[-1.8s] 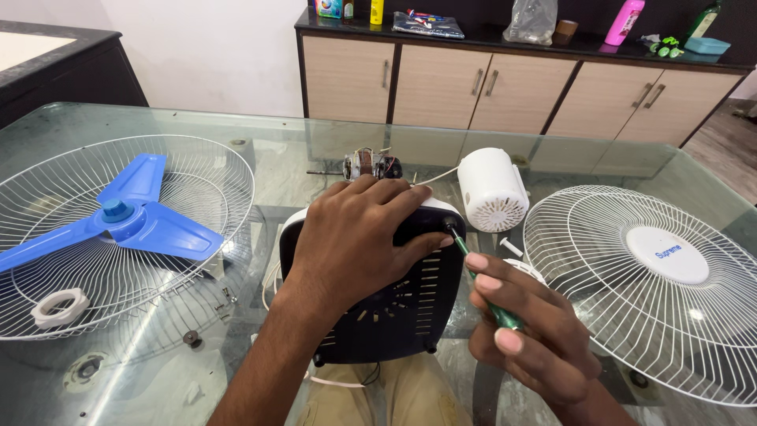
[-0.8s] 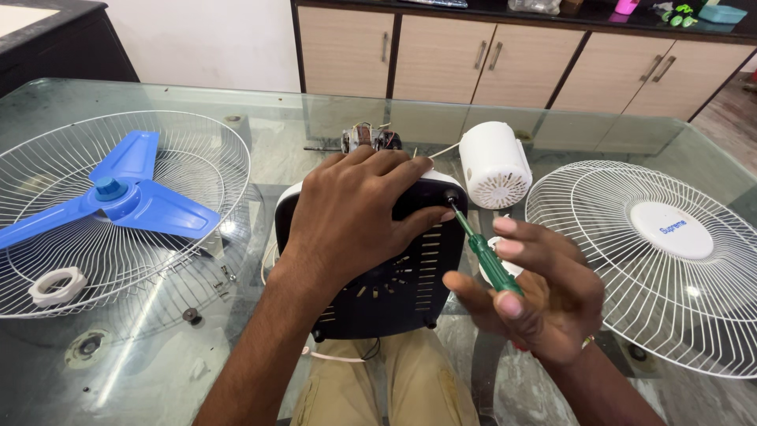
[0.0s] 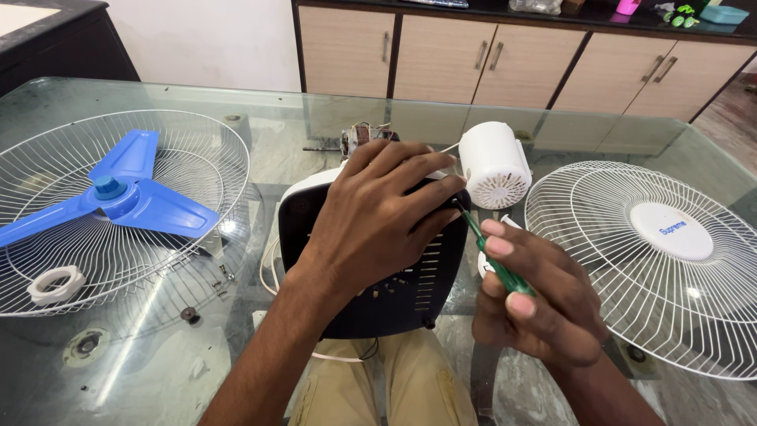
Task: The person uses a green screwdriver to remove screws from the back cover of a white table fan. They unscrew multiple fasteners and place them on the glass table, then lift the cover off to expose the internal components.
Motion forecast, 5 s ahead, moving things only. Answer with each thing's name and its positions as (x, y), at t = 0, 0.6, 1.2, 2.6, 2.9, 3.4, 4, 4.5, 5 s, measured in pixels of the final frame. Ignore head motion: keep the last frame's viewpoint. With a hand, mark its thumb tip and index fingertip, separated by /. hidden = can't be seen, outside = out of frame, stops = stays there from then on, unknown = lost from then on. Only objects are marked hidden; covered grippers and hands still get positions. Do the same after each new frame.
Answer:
left hand: (452, 216)/(457, 180) (449, 215)/(456, 188) (456, 214)/(453, 191) stops
right hand: (486, 269)/(522, 285) (493, 265)/(532, 278) (474, 270)/(518, 291) (474, 268)/(519, 294) (469, 268)/(509, 293) (484, 263)/(525, 283) (485, 266)/(522, 294) (464, 270)/(501, 300) (463, 280)/(478, 291)

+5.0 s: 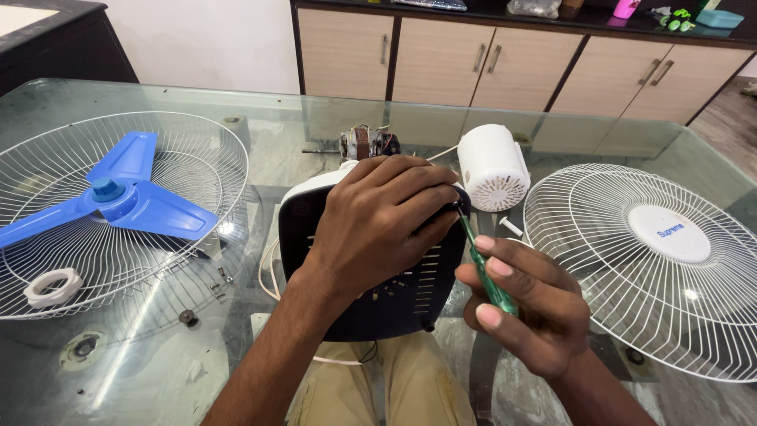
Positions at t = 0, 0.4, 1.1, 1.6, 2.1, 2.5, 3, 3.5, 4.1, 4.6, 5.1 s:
right hand: (461, 284)/(475, 295) (468, 276)/(494, 293) (485, 265)/(531, 287) (468, 273)/(508, 291) (475, 274)/(513, 303) (450, 283)/(484, 303) (475, 279)/(493, 303) (462, 274)/(494, 296) (463, 273)/(507, 280) (465, 273)/(491, 284) (482, 276)/(517, 286)

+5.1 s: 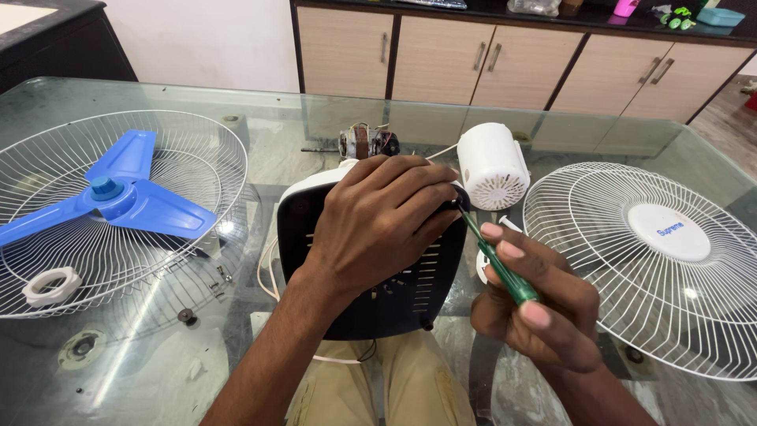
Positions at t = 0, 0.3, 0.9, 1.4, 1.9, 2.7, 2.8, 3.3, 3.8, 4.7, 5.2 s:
green screwdriver: (497, 263) (493, 259) (487, 265) (490, 265) (484, 266) (475, 270) (478, 268) (484, 278) (634, 241) (535, 260) (515, 281)
small black rubber foot with screw: (457, 202) (459, 202) (459, 206) (458, 206) (458, 203) (458, 206) (457, 207) (460, 207) (470, 208) (463, 221) (434, 252)
left hand: (456, 217)/(448, 190) (457, 217)/(450, 188) (454, 216)/(452, 188) (456, 215)/(453, 189) (458, 214)/(452, 188) (454, 215)/(448, 189) (454, 215)/(448, 189) (454, 212)/(456, 184) (463, 212)/(468, 186) (454, 238)/(459, 202) (414, 254)/(446, 236)
right hand: (483, 273)/(517, 282) (464, 268)/(505, 298) (470, 278)/(487, 300) (473, 276)/(492, 296) (458, 281)/(480, 300) (449, 284)/(469, 309) (453, 294)/(464, 302) (452, 301)/(478, 299) (606, 251)/(701, 251) (488, 226)/(476, 242) (462, 248)/(453, 262)

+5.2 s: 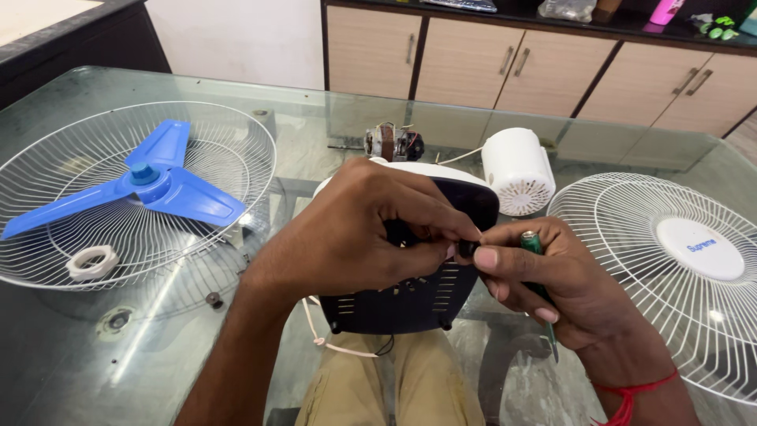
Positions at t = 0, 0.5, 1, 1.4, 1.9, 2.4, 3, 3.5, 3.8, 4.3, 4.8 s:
green screwdriver: (541, 284) (530, 247) (547, 241) (551, 238) (546, 242) (548, 243) (553, 254) (533, 313) (486, 334) (490, 277) (474, 296)
white fan base with black vented cover: (405, 253) (409, 255) (421, 254) (425, 250) (424, 250) (424, 251) (421, 254) (429, 254) (438, 252) (452, 204) (434, 154)
small black rubber foot with screw: (465, 248) (346, 186) (239, 227) (238, 283) (223, 290) stops
left hand: (445, 249)/(477, 234) (334, 190)/(354, 166) (231, 219)/(233, 220) (226, 275)/(209, 279) (212, 284)/(213, 268) (226, 260)/(233, 254) (273, 272)/(263, 268) (356, 302)/(350, 272) (373, 324)/(386, 284) (408, 238)/(405, 245) (390, 184)/(398, 204)
right hand: (489, 249)/(479, 263) (480, 234)/(470, 215) (496, 235)/(489, 225) (503, 229)/(497, 223) (496, 235)/(490, 225) (500, 234)/(495, 229) (567, 186)/(519, 227) (517, 311)/(510, 288) (458, 354)/(470, 317) (468, 302)/(486, 260) (449, 323)/(468, 279)

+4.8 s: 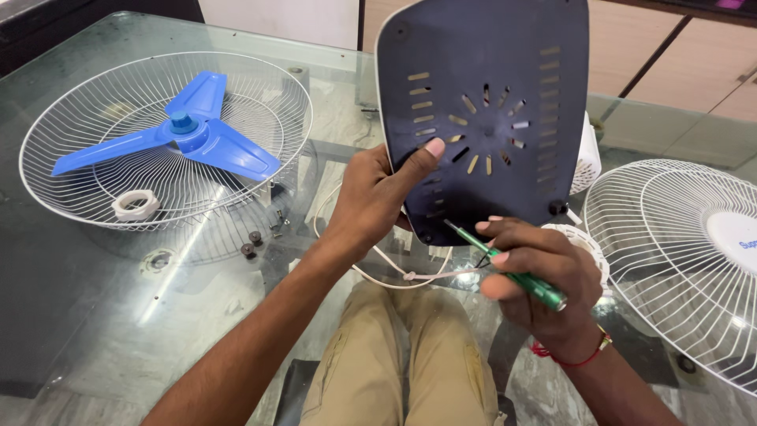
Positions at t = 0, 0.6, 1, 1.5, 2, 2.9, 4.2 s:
green screwdriver: (511, 269) (491, 281) (488, 284) (490, 282) (487, 276) (469, 273) (476, 278)
white fan base with black vented cover: (485, 118) (473, 113) (469, 110) (469, 109) (469, 109) (466, 111) (467, 115)
left hand: (434, 145)/(437, 170) (423, 138)/(436, 159) stops
right hand: (481, 293)/(506, 250) (453, 299)/(484, 263) (447, 304)/(483, 267) (450, 300)/(483, 262) (444, 276)/(485, 254) (479, 305)/(479, 245) (502, 304)/(476, 255)

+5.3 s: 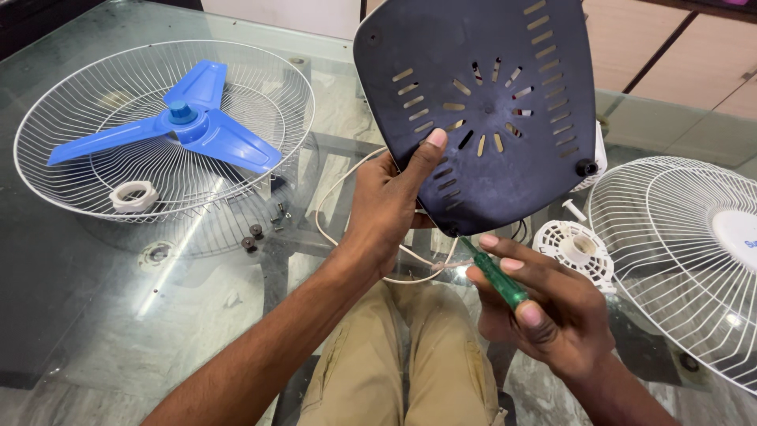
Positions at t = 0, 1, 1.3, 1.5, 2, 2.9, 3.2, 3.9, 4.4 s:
green screwdriver: (494, 276) (484, 274) (488, 272) (487, 272) (479, 281) (487, 272) (483, 275) (489, 265) (507, 265)
right hand: (526, 307)/(501, 263) (511, 308)/(487, 259) (515, 303)/(486, 255) (515, 299)/(489, 262) (497, 305)/(480, 265) (515, 300)/(506, 270) (507, 299)/(497, 259) (514, 293)/(505, 259) (481, 279)/(519, 272)

